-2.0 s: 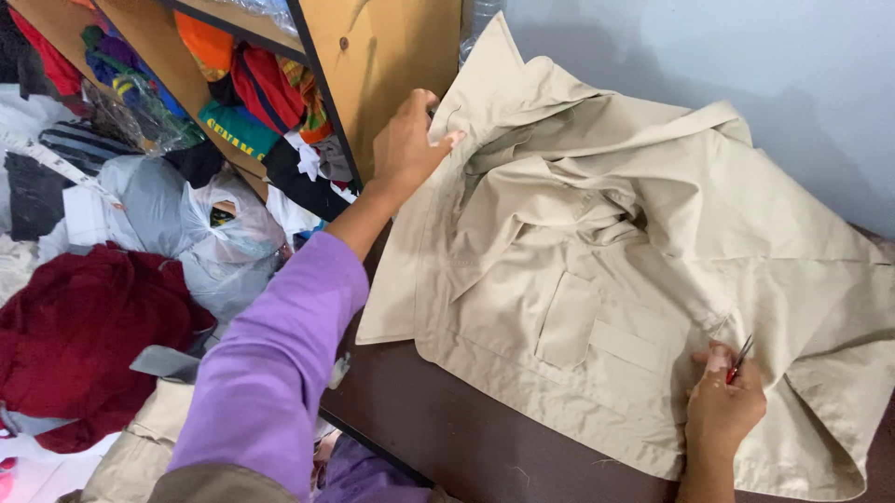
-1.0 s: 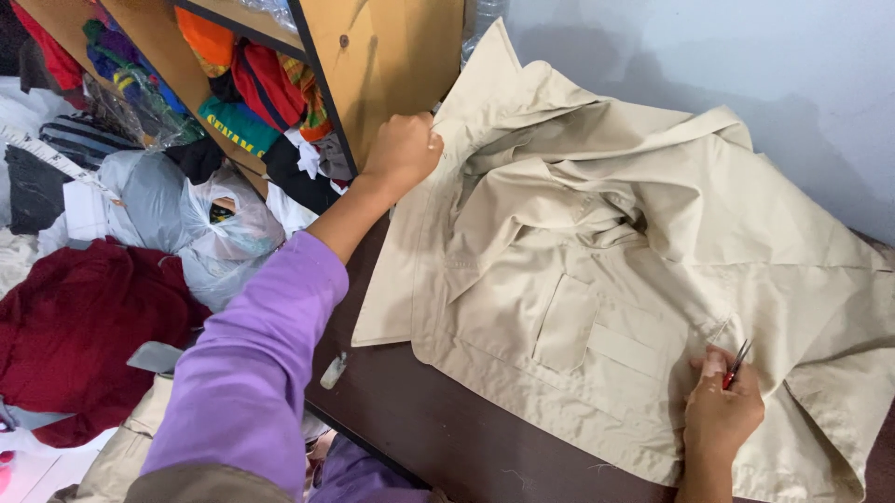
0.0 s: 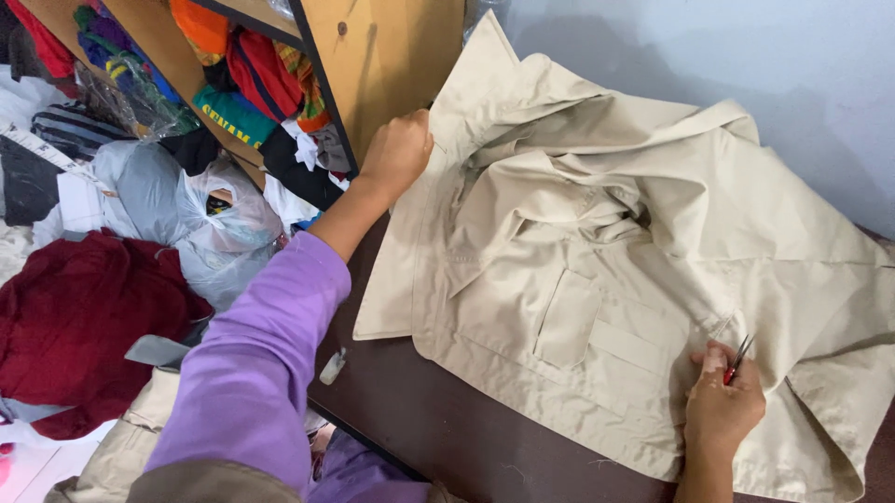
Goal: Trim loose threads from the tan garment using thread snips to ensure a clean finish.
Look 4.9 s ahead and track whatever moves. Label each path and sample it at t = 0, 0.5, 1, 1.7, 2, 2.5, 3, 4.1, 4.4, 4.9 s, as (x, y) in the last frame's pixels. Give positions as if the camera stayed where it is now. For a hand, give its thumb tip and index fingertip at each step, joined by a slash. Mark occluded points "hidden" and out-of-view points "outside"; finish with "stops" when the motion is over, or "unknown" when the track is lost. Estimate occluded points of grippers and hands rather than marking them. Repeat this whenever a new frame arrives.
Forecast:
red and black thread snips: (737, 361) (737, 363) (740, 362) (734, 361) (737, 359) (735, 361) (738, 362) (744, 361) (746, 361) (654, 348)
left hand: (423, 130)/(417, 138) (364, 140)/(378, 122) (433, 136)/(433, 125) (430, 144)/(409, 117) (421, 136)/(424, 135) (380, 125)/(393, 134) (289, 153)/(297, 142) (415, 126)/(423, 115) (443, 155)/(444, 160) (467, 128)/(436, 70)
right hand: (719, 352)/(710, 347) (718, 355)/(713, 348) (720, 352)/(712, 346) (715, 350)/(711, 346) (716, 349)/(710, 344) (715, 354)/(710, 346) (719, 354)/(714, 345) (725, 352)/(720, 346) (726, 357)/(717, 347) (657, 364)/(666, 333)

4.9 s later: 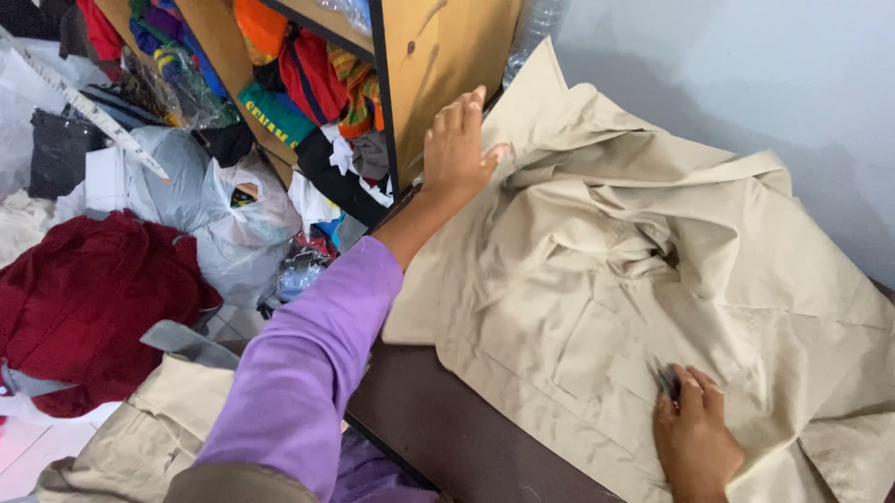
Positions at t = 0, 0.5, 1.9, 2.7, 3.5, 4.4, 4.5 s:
tan shirt: (640, 291) (738, 358) (750, 352) (735, 349) stops
red and black thread snips: (666, 381) (816, 418) (625, 334) (633, 338) stops
left hand: (503, 147)/(480, 90) (579, 261)/(568, 298) (613, 296)/(614, 307) (589, 300)/(597, 306) stops
right hand: (667, 397)/(679, 367) (794, 389)/(774, 385) (617, 328)/(618, 335) (619, 335)/(626, 340) (622, 334)/(629, 341) (619, 331)/(629, 334) (621, 329)/(630, 333)

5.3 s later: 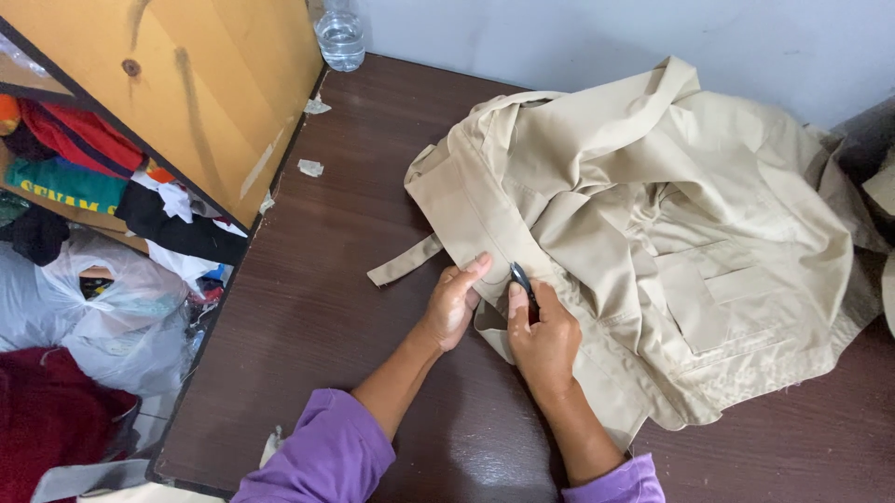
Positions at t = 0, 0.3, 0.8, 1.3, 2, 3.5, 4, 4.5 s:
red and black thread snips: (524, 286) (543, 298) (503, 308) outside (573, 314) (516, 325) (529, 343) (536, 300)
left hand: (481, 260)/(491, 262) (483, 261)/(494, 263) (485, 252)/(509, 266) (491, 262)/(517, 265) (539, 366)/(542, 346) (449, 278)/(428, 226) (502, 290)/(503, 279) (494, 296)/(492, 298)
right hand: (516, 288)/(523, 286) (518, 281)/(534, 272) (508, 292)/(505, 284) (461, 465)/(456, 460) (559, 301)/(544, 298) (510, 339)/(514, 291) (514, 343)/(501, 318) (529, 292)/(524, 289)

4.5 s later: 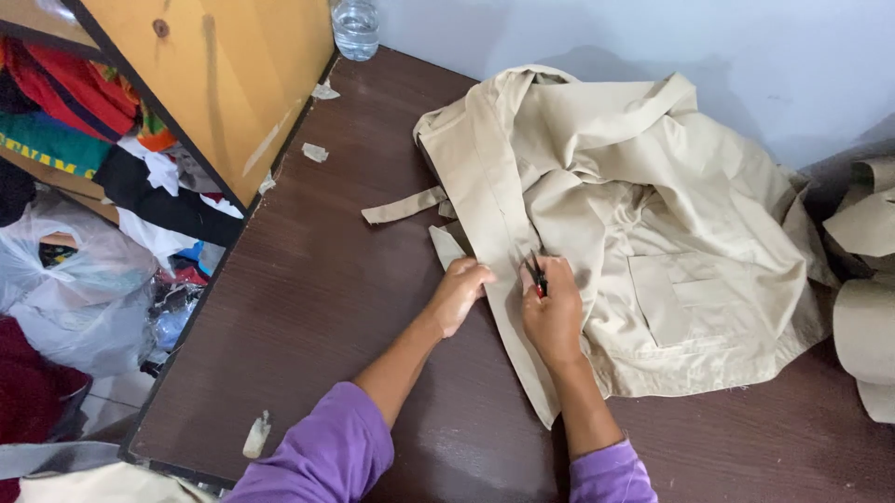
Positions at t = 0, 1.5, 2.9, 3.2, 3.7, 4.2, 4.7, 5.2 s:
tan shirt: (618, 235) (616, 235) (618, 235) (613, 232) (616, 232) (618, 223) (598, 228) (596, 228)
red and black thread snips: (538, 279) (530, 278) hidden (528, 275) (557, 266) (524, 390) (654, 346) (685, 346)
left hand: (493, 277)/(491, 279) (479, 239)/(488, 238) (488, 237)/(482, 257) (482, 239)/(491, 244) (484, 235)/(492, 243) (446, 203)/(445, 208) (527, 290)/(543, 268) (494, 269)/(510, 240)
right hand: (532, 272)/(528, 268) (517, 281)/(533, 275) (534, 387)/(533, 401) (502, 269)/(505, 249) (532, 262)/(518, 263) (500, 391)/(498, 412) (638, 339)/(641, 335) (663, 335)/(653, 334)

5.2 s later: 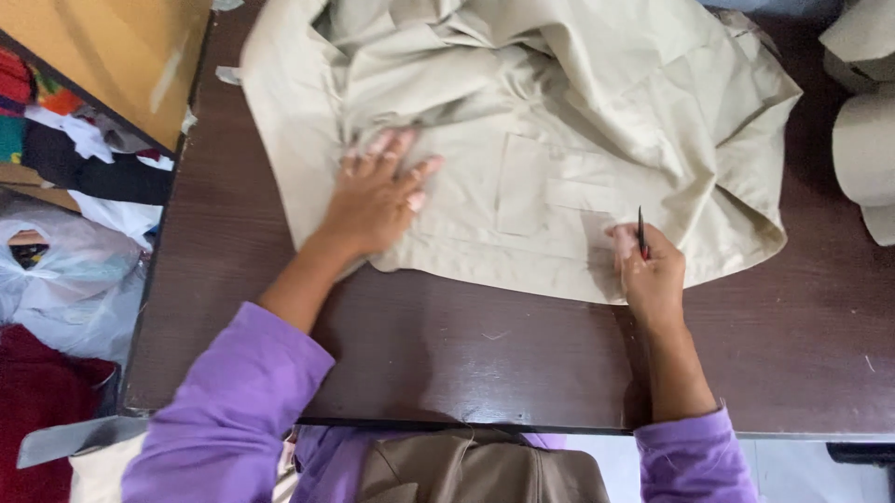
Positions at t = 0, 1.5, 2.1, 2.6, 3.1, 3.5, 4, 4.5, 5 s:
tan shirt: (524, 126) (479, 122) (491, 130) (511, 132) (538, 138) (539, 142) (540, 146) (528, 139) (527, 142)
red and black thread snips: (642, 238) hidden (545, 225) (591, 180) (576, 191) (567, 195) (517, 220) (485, 210) (501, 219)
left hand: (423, 197)/(436, 161) (363, 170)/(377, 136) (459, 223)/(466, 179) (535, 236)/(506, 184) (454, 209)/(452, 208) (450, 213)/(449, 221) (463, 215)/(468, 208) stops
right hand: (617, 230)/(607, 231) (487, 418)/(461, 405) (550, 240)/(553, 205) (583, 179)/(552, 181) (565, 186)/(542, 196) (552, 187)/(536, 209) (485, 216)/(495, 195) (477, 209)/(481, 204) (470, 342)/(474, 351)

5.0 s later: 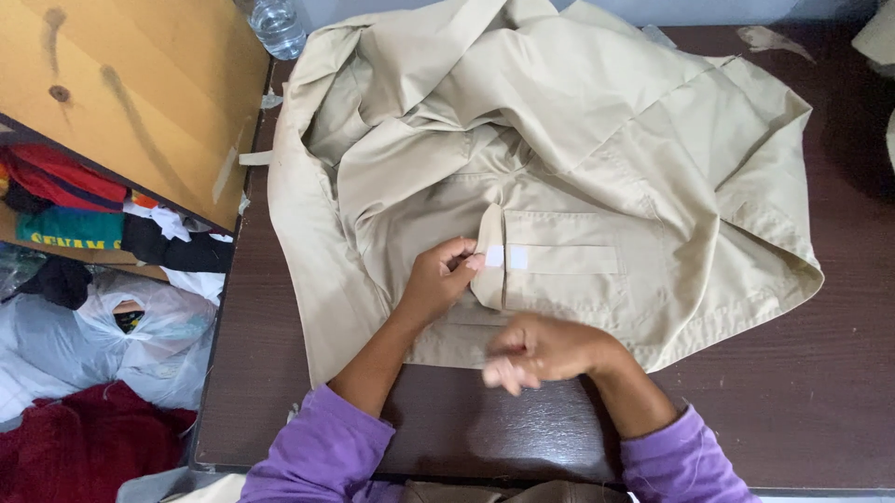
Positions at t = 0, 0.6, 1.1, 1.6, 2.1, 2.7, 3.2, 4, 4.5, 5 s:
red and black thread snips: (517, 258) (536, 266) (536, 263) (538, 269) (530, 277) (528, 276) (531, 276) (525, 275) (532, 277) (543, 268)
left hand: (481, 259)/(487, 248) (479, 263)/(495, 258) (478, 279)/(499, 271) (486, 274)/(492, 264) (486, 277)/(493, 267) (486, 277)/(495, 267) (483, 279)/(494, 265) (482, 277)/(492, 266) (486, 282)/(491, 264) (499, 274)/(493, 275)
right hand: (492, 380)/(497, 388) (515, 278)/(515, 282) (522, 273)/(522, 280) (547, 286)/(549, 269) (530, 292)/(537, 268) (527, 291)/(534, 267) (529, 289)/(534, 268) (524, 289)/(531, 265) (526, 296)/(533, 272) (530, 280)/(543, 261)

